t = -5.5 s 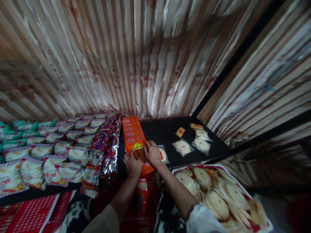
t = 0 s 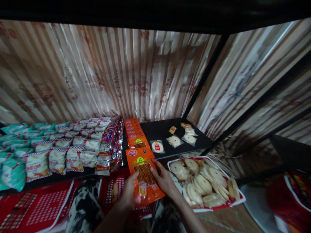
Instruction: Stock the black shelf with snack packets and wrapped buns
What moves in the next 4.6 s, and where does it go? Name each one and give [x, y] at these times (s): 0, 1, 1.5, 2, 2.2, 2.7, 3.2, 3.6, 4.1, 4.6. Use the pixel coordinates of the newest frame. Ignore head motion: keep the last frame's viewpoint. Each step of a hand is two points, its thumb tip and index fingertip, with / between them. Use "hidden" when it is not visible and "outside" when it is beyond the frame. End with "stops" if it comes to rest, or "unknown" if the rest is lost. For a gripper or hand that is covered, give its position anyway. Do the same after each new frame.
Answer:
orange spicy-strip snack packet: [145, 175] [143, 154] [143, 154] [143, 154] [143, 154] [143, 154] [143, 155] [142, 155] [142, 155] [138, 155]
left hand: [140, 170]/[144, 170] [141, 158]/[138, 152] [141, 160]/[139, 152] [145, 148]/[145, 143] [146, 149]/[145, 144] [151, 151]/[146, 144] [151, 152]/[148, 146] [152, 152]/[148, 144] [151, 152]/[147, 144] [147, 153]/[144, 144]
right hand: [152, 168]/[151, 160] [148, 149]/[148, 144] [148, 150]/[146, 147] [147, 148]/[146, 146] [149, 147]/[147, 144] [145, 139]/[144, 136] [144, 139]/[145, 134] [143, 137]/[144, 138] [143, 137]/[144, 139] [141, 137]/[142, 139]

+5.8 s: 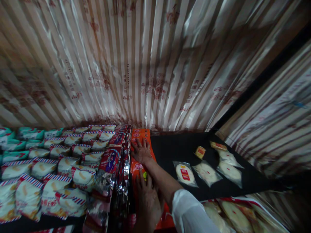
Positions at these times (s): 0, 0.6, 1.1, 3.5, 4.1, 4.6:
left hand: [161, 192]/[159, 174] [162, 191]/[159, 175] [161, 192]/[158, 175] [161, 191]/[158, 175] [162, 192]/[156, 180] [163, 192]/[158, 175]
right hand: [130, 152]/[132, 143] [147, 137]/[145, 133] [141, 140]/[139, 134] [149, 140]/[149, 135] [133, 149]/[132, 143] [156, 143]/[155, 140]

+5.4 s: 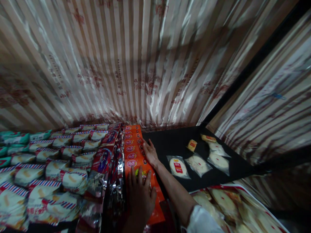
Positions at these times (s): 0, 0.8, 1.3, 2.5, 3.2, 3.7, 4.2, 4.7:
right hand: [143, 144]/[141, 140] [150, 150]/[146, 146] [150, 151]/[146, 147] [156, 149]/[147, 150] [131, 155]/[128, 148] [124, 147]/[124, 141] stops

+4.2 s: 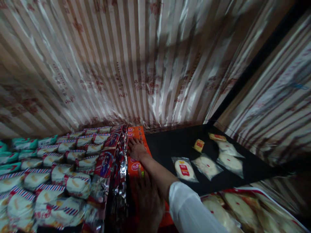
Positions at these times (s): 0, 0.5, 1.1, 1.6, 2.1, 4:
right hand: [127, 150]/[127, 143] [126, 149]/[127, 143] [126, 145]/[127, 140] [126, 143]/[127, 138] [131, 136]/[129, 133] [161, 158]/[154, 151]

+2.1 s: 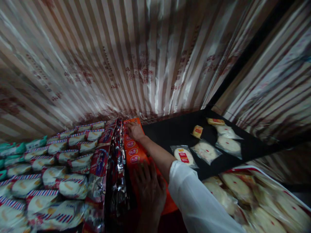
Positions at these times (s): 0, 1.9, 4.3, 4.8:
left hand: [160, 177]/[152, 163] [153, 171]/[147, 158] stops
right hand: [128, 129]/[125, 126] [160, 149]/[153, 142] unknown

